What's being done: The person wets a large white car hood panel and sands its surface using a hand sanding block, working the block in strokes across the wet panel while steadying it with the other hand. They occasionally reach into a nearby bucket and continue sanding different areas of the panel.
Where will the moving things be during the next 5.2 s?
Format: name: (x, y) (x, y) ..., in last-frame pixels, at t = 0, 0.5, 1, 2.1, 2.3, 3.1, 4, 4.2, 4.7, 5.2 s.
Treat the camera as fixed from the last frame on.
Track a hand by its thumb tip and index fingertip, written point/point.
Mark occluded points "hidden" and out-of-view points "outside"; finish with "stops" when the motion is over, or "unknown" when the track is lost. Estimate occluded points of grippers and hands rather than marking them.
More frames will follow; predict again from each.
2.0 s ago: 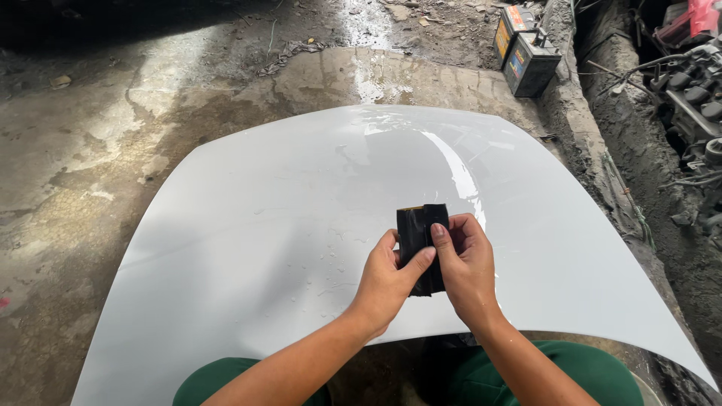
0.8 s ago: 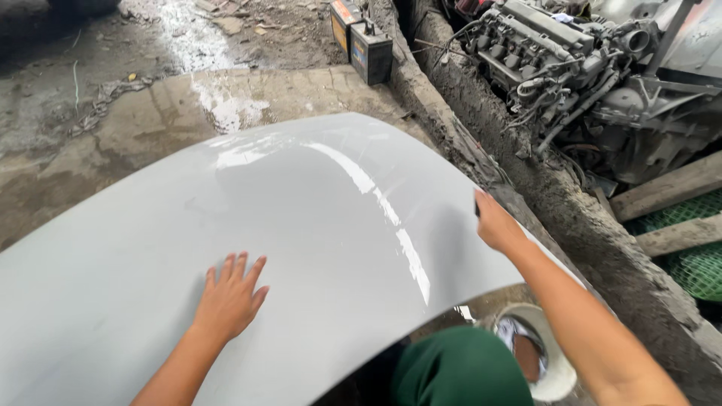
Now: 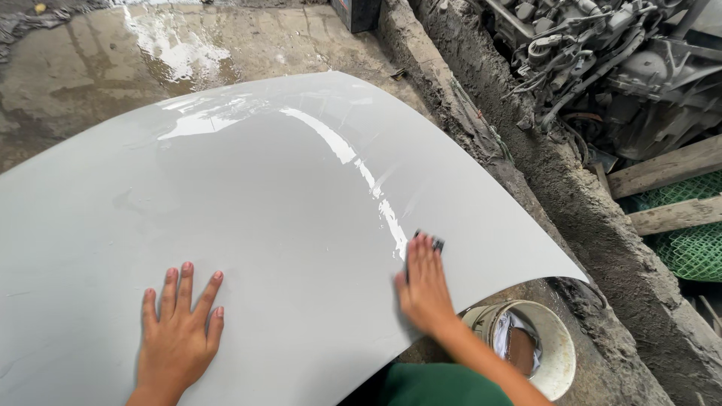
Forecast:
sanding block wrapped in black sandpaper: (424, 255) (467, 240) (482, 268) (490, 264) (541, 236) (511, 212) (443, 244) (483, 234) (509, 246) (515, 277)
left hand: (219, 312)/(216, 273) (217, 320)/(214, 283) (220, 316)/(217, 282) (207, 326)/(201, 298) (214, 325)/(208, 292) (221, 313)/(220, 278) stops
right hand: (406, 268)/(424, 236) (443, 254)/(464, 230) (461, 282)/(480, 259) (476, 276)/(497, 253) (517, 231)/(537, 218) (495, 204)/(516, 191) (430, 245)/(450, 221) (464, 237)/(484, 217) (493, 244)/(515, 229) (504, 275)/(526, 260)

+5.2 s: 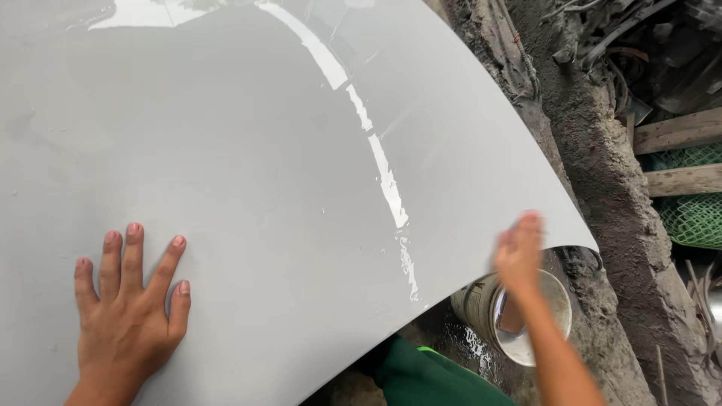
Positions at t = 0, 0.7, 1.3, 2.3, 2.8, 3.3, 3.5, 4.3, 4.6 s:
sanding block wrapped in black sandpaper: (523, 235) (524, 202) (421, 238) (504, 167) (289, 171) (380, 154) (344, 171) (421, 179) (535, 157)
left hand: (181, 285)/(178, 241) (193, 262)/(185, 219) (196, 253)/(189, 210) (192, 258)/(186, 215) (188, 262)/(179, 217) (188, 268)/(179, 221) (188, 272)/(180, 226) (183, 276)/(178, 232) (186, 279)/(179, 233)
right hand: (512, 233)/(538, 217) (498, 186)/(522, 165) (404, 255)/(410, 214) (478, 158)/(502, 134) (293, 203)/(283, 158) (360, 186)/(365, 142) (346, 210)/(341, 166) (412, 214)/(415, 175) (510, 154)/(533, 134)

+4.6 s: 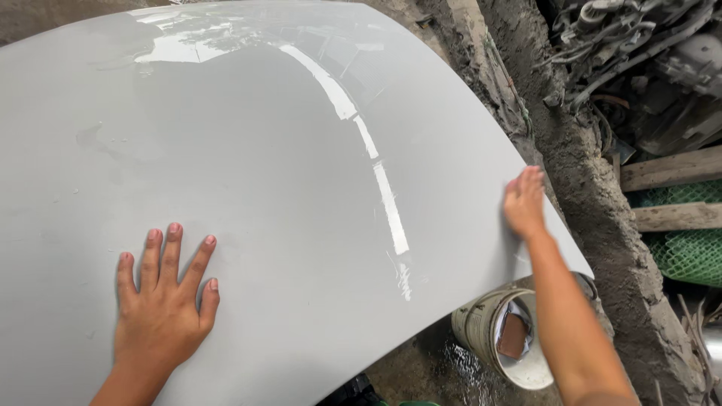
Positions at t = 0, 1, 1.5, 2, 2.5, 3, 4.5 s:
sanding block wrapped in black sandpaper: (528, 187) (512, 201) (514, 209) (523, 195) (526, 203) (482, 192) (507, 159)
left hand: (209, 282)/(207, 239) (212, 286)/(209, 243) (211, 285)/(208, 242) (215, 281)/(210, 239) (332, 239)/(332, 201) (332, 241)/(333, 202) (346, 239)/(345, 201)
right hand: (505, 184)/(526, 166) (498, 197)/(519, 182) (499, 203)/(521, 187) (505, 184)/(529, 176) (508, 193)/(531, 189) (460, 188)/(486, 174) (488, 151)/(508, 145)

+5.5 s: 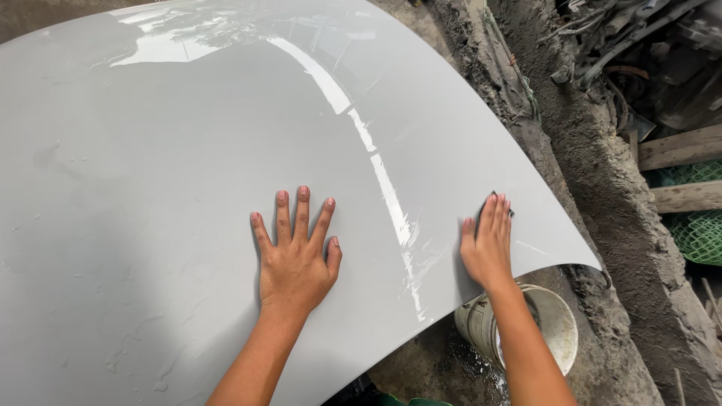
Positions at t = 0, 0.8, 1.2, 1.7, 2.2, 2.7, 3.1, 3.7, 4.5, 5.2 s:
sanding block wrapped in black sandpaper: (494, 214) (517, 216) (509, 232) (559, 195) (561, 352) (500, 309) (567, 324) (626, 152) (510, 155) (473, 225)
right hand: (470, 213)/(497, 192) (498, 213)/(524, 198) (488, 230)/(518, 214) (566, 175)/(565, 187) (577, 331)/(562, 336) (511, 300)/(501, 300) (590, 309)/(560, 303) (639, 145)/(621, 137) (481, 157)/(508, 144) (445, 231)/(478, 207)

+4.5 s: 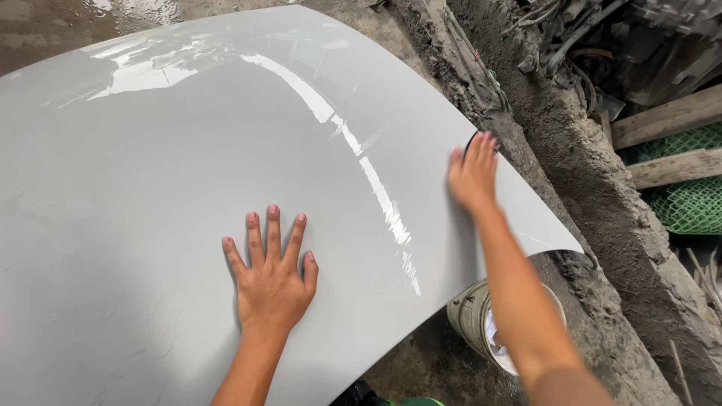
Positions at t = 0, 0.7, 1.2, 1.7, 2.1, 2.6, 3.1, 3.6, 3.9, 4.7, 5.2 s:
sanding block wrapped in black sandpaper: (481, 150) (450, 223) (511, 173) (449, 156) (298, 244) (425, 80) (287, 86) (245, 129) (392, 70) (430, 109) (449, 123)
left hand: (306, 256)/(300, 216) (308, 242)/(299, 203) (311, 250)/(299, 214) (137, 222)/(112, 188) (132, 229)/(105, 190) (130, 235)/(103, 195) (123, 239)/(97, 201) (124, 239)/(96, 200) stops
right hand: (452, 155)/(478, 139) (424, 231)/(454, 204) (492, 166)/(514, 149) (432, 174)/(439, 141) (308, 304)/(289, 259) (402, 79)/(416, 57) (269, 124)/(269, 85) (246, 165)/(248, 119) (367, 72)/(380, 49) (399, 120)/(423, 96) (416, 130)/(444, 108)

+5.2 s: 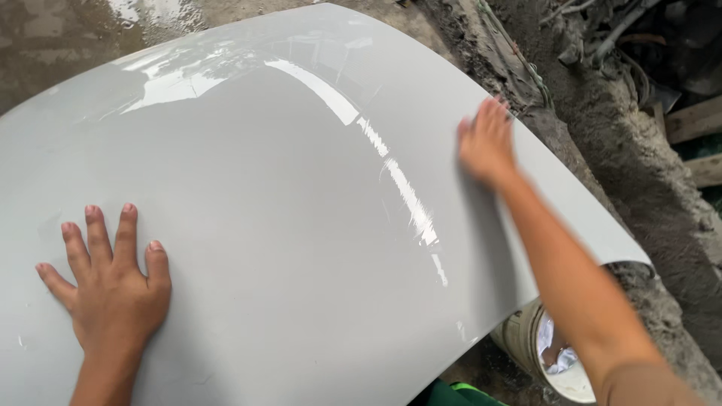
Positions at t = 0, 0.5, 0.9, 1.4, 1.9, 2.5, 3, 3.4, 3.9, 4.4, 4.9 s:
sanding block wrapped in black sandpaper: (491, 120) (523, 133) (550, 152) (473, 202) (286, 190) (270, 61) hidden hidden hidden hidden (307, 35)
left hand: (152, 249)/(123, 211) (156, 247)/(128, 207) (158, 247)/(129, 208) (166, 239)/(138, 200) (166, 232)/(139, 194) (178, 228)/(131, 193) (181, 232)/(131, 200) (183, 238)/(133, 206) (180, 238)/(128, 206) (180, 245)/(131, 213) (177, 247)/(126, 215)
right hand: (455, 129)/(484, 103) (492, 136)/(517, 117) (520, 149)/(545, 133) (450, 228)/(466, 189) (298, 228)/(291, 184) (243, 78)/(255, 49) (261, 23)/(277, 27) (139, 59)/(150, 41) (296, 14)/(309, 11) outside/(359, 2) (284, 47)/(295, 46)

